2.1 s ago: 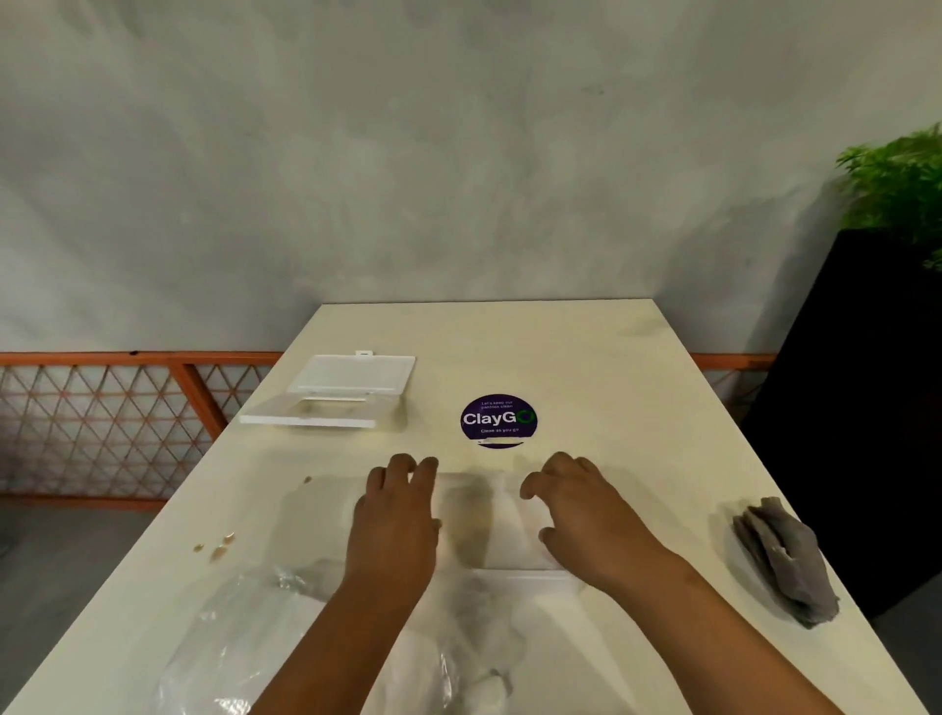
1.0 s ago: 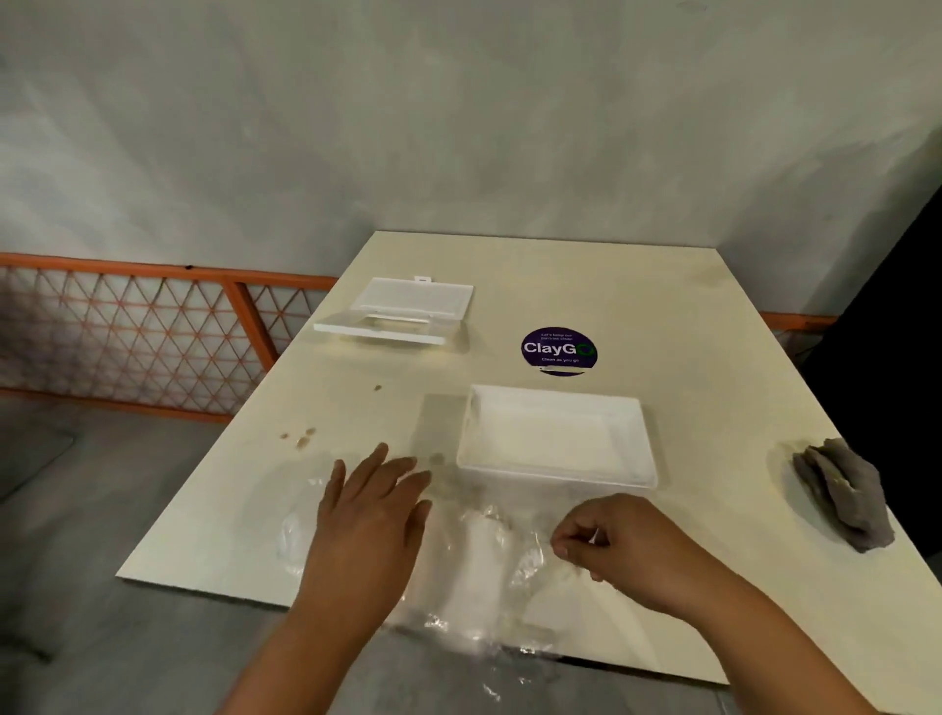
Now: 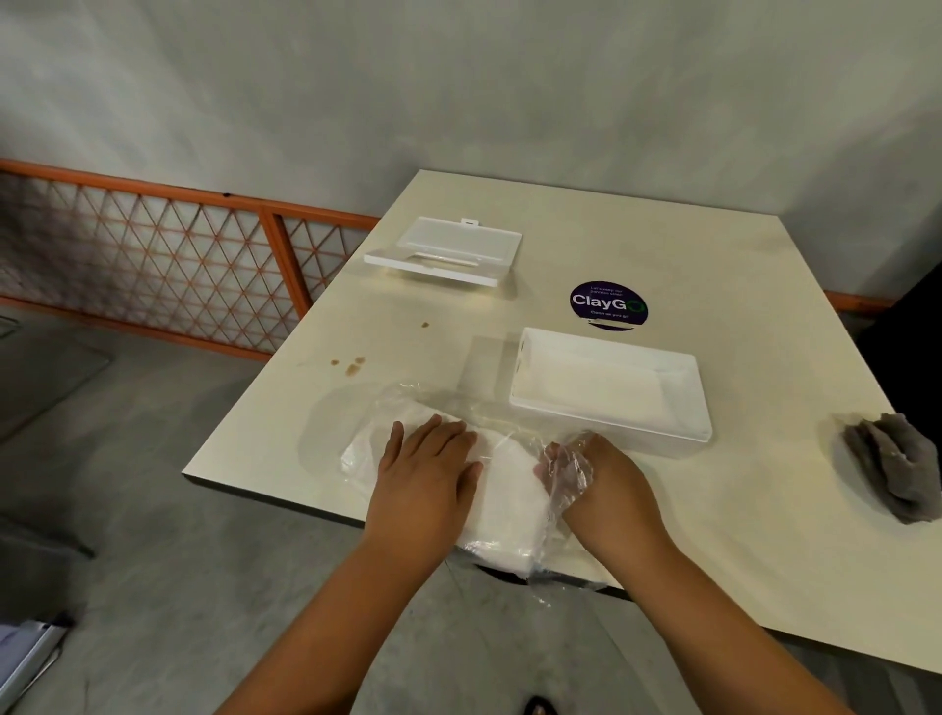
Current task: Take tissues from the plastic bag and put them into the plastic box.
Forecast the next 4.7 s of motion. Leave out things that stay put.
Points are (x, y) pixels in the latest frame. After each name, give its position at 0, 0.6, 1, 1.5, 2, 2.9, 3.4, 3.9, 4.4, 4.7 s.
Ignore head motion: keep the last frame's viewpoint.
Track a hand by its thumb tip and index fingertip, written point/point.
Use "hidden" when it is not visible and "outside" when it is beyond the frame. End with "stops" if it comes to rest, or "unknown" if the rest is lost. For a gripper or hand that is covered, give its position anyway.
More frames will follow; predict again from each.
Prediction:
stack of white tissues: hidden (558, 480) (590, 484) (776, 467) (654, 364) (616, 383) (615, 389) (607, 392) stops
left hand: (468, 463)/(468, 443) (476, 464)/(476, 436) (502, 461)/(504, 431) (629, 424)/(623, 408) (572, 344)/(555, 327) (565, 360)/(574, 346) (589, 386)/(584, 364) (475, 444)/(474, 436) (477, 471)/(472, 437) (479, 470)/(471, 436)
right hand: (545, 465)/(545, 472) (601, 466)/(605, 443) (655, 492)/(656, 477) (905, 477)/(881, 473) (737, 375)/(744, 387) (673, 399)/(663, 354) (655, 411)/(647, 379) (567, 483)/(571, 497) (534, 462)/(545, 464) (539, 461)/(544, 468)

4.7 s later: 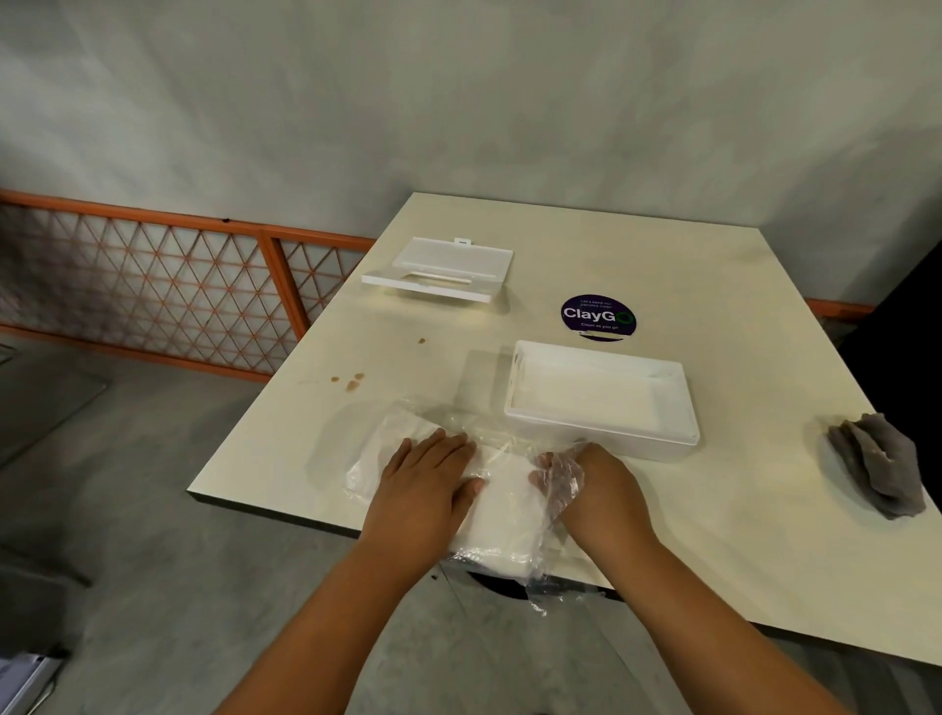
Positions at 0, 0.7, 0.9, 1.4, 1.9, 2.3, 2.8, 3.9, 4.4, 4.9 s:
clear plastic bag of tissues: (468, 498) (468, 493) (470, 494) (473, 497) (483, 503) (482, 503) (473, 494) (507, 481) stops
stack of white tissues: hidden (519, 493) (526, 492) (544, 483) (549, 483) (553, 484) (666, 469) (651, 353) (634, 357) (604, 371)
left hand: (477, 478)/(469, 446) (472, 473)/(466, 438) (475, 476)/(468, 440) (476, 482)/(468, 457) (484, 486)/(473, 463) (482, 484)/(477, 450) (516, 449)/(512, 422) (583, 341)/(577, 333) (573, 342)/(570, 332) (557, 350)/(544, 341)
right hand: (534, 468)/(540, 475) (569, 456)/(577, 444) (571, 476)/(569, 468) (581, 486)/(576, 485) (577, 485)/(580, 488) (580, 489)/(582, 483) (733, 461)/(726, 450) (761, 364)/(720, 350) (698, 379)/(692, 329) (689, 344)/(681, 352)

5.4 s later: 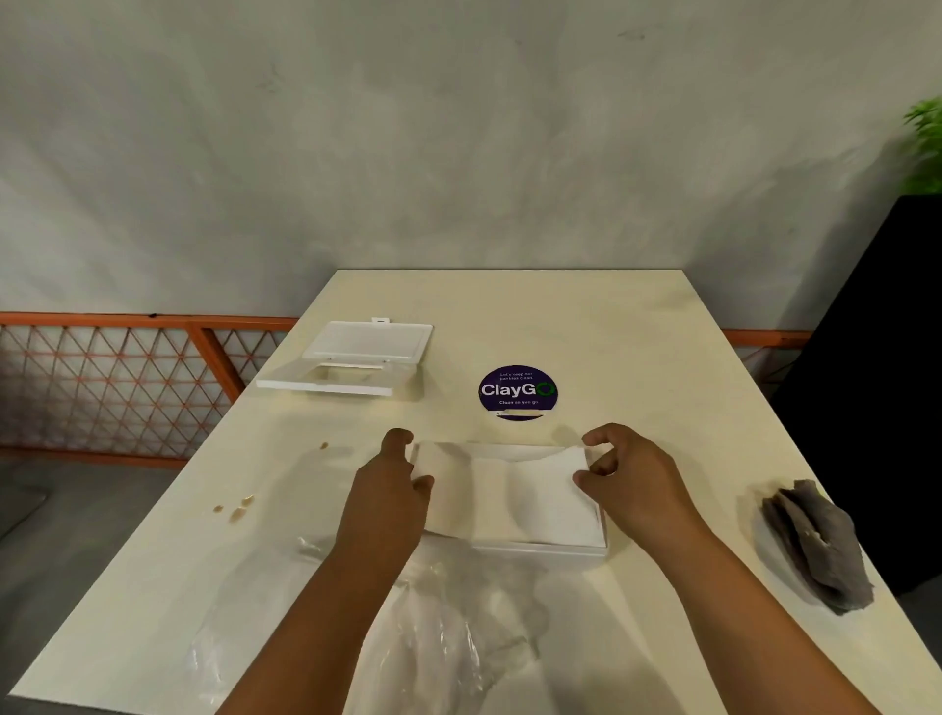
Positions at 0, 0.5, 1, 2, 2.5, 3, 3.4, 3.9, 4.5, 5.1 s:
clear plastic bag of tissues: (383, 634) (383, 634) (383, 634) (369, 650) (370, 642) (384, 638) (386, 636) (344, 644) (384, 650) (384, 650)
stack of white tissues: (508, 495) (503, 503) (495, 498) (464, 532) (464, 532) (464, 532) (464, 532) (464, 532) hidden hidden
stack of white tissues: hidden hidden hidden hidden hidden (435, 637) (471, 633) (628, 633) (548, 488) (500, 496)
left hand: (424, 470)/(407, 431) (481, 500)/(485, 471) (484, 505)/(481, 476) (362, 644)/(365, 594) (358, 637)/(359, 590) (357, 638)/(359, 595) (360, 636)/(367, 578) (449, 593)/(453, 545) (449, 485)/(443, 467) (415, 487)/(404, 451)
right hand: (582, 473)/(583, 442) (521, 524)/(510, 472) (509, 518)/(507, 473) (421, 615)/(440, 611) (450, 603)/(443, 619) (492, 604)/(487, 593) (552, 632)/(541, 615) (749, 611)/(726, 601) (647, 495)/(639, 504) (572, 492)/(580, 463)

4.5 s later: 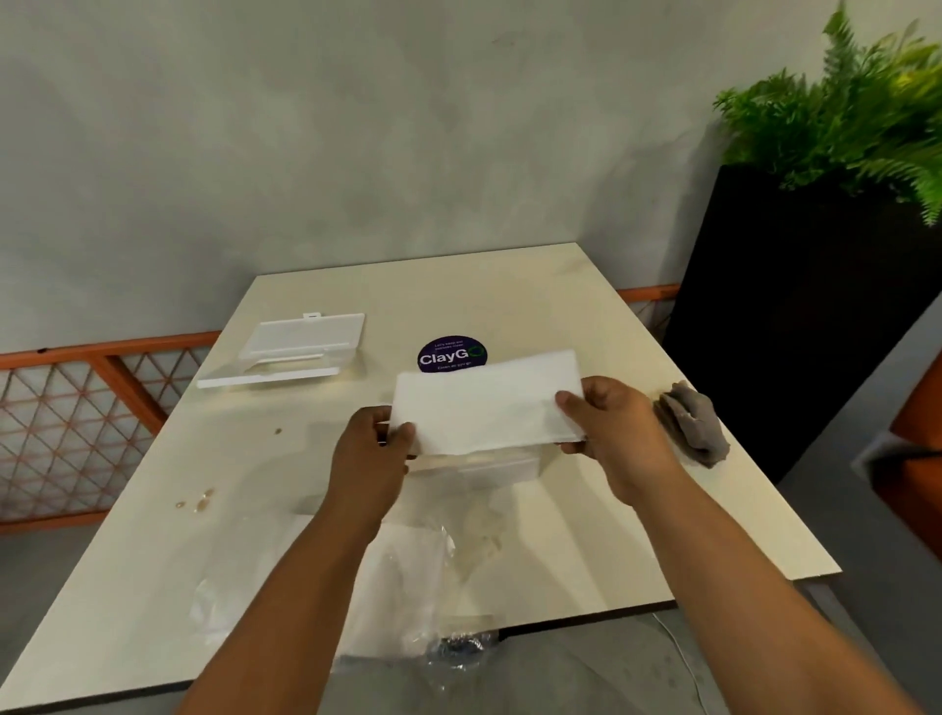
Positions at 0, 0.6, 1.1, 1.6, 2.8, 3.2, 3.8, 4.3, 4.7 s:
stack of white tissues: (487, 404) (453, 410) (459, 407) (452, 414) (384, 461) stops
stack of white tissues: hidden hidden hidden hidden hidden (410, 556) (432, 538) (544, 500) (570, 422)
left hand: (406, 422)/(398, 411) (376, 437)/(360, 409) (438, 439)/(434, 415) (441, 447)/(438, 430) (361, 566)/(363, 531) (359, 566)/(357, 534) (363, 574)/(355, 536) (381, 522)/(378, 490) (437, 431)/(454, 437)
right hand: (562, 397)/(557, 406) (509, 418)/(511, 395) (477, 433)/(462, 401) (473, 454)/(453, 419) (421, 539)/(434, 552) (453, 502)/(461, 499) (466, 529)/(469, 514) (597, 480)/(599, 459) (629, 411)/(631, 391)

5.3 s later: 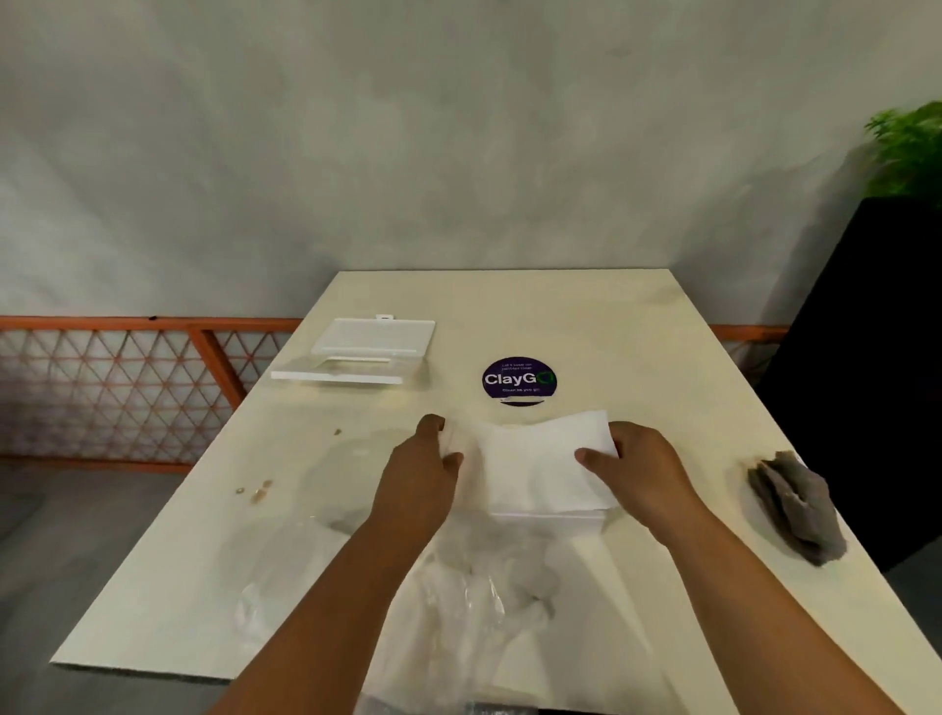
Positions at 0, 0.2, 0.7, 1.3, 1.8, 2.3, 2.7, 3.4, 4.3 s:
stack of white tissues: (527, 466) (532, 464) (515, 466) (524, 436) (518, 465) (515, 468) (528, 474) (511, 484) (511, 484)
left hand: (454, 446)/(441, 419) (456, 445)/(442, 415) (431, 445)/(425, 427) (441, 423)/(420, 417) (431, 446)/(423, 458) (428, 460)/(422, 455) (493, 491)/(481, 454) (390, 562)/(394, 547) (396, 600)/(396, 553)
right hand: (581, 449)/(581, 447) (578, 449)/(589, 454) (576, 433)/(594, 449) (590, 403)/(587, 403) (581, 440)/(586, 435) (577, 469)/(583, 460) (567, 499)/(569, 452) (507, 600)/(511, 608) (458, 581)/(472, 583)

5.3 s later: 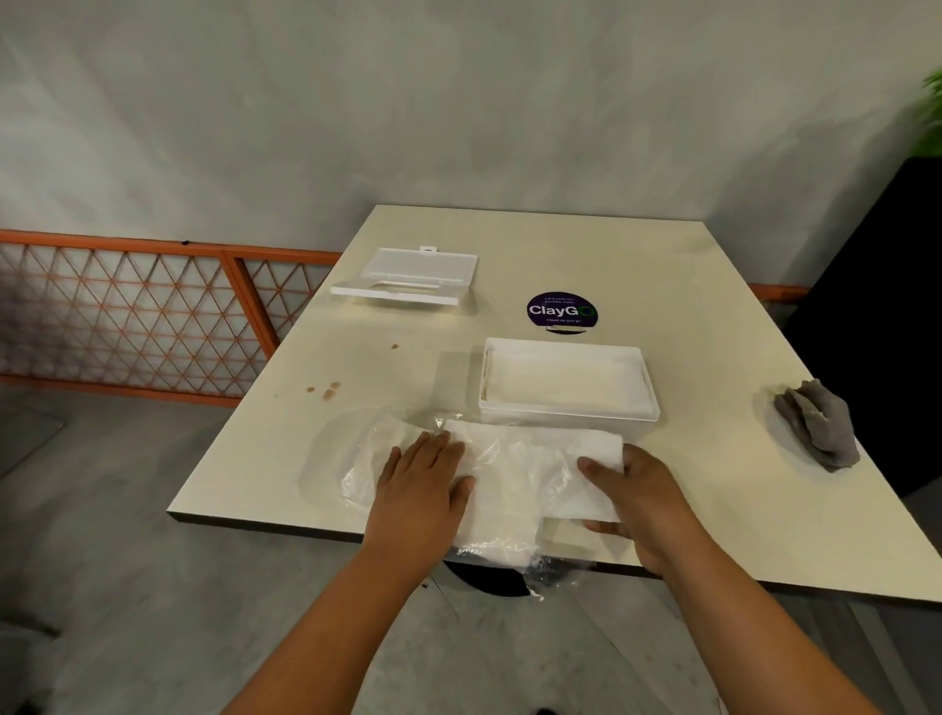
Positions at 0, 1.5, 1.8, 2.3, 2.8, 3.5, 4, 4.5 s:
stack of white tissues: (537, 469) (606, 354) (576, 374) (581, 377) (579, 379) (567, 378) stops
left hand: (466, 476)/(459, 443) (532, 348)/(523, 341) (509, 367)/(494, 334) (527, 369)/(523, 338) (564, 386)/(559, 360) (537, 388)/(541, 362) (481, 469)/(484, 449) (478, 490)/(480, 454)
right hand: (584, 458)/(584, 453) (677, 354)/(679, 365) (636, 369)/(645, 370) (629, 376)/(626, 340) (598, 383)/(590, 351) (600, 394)/(590, 366) (549, 481)/(547, 480) (518, 477)/(527, 479)

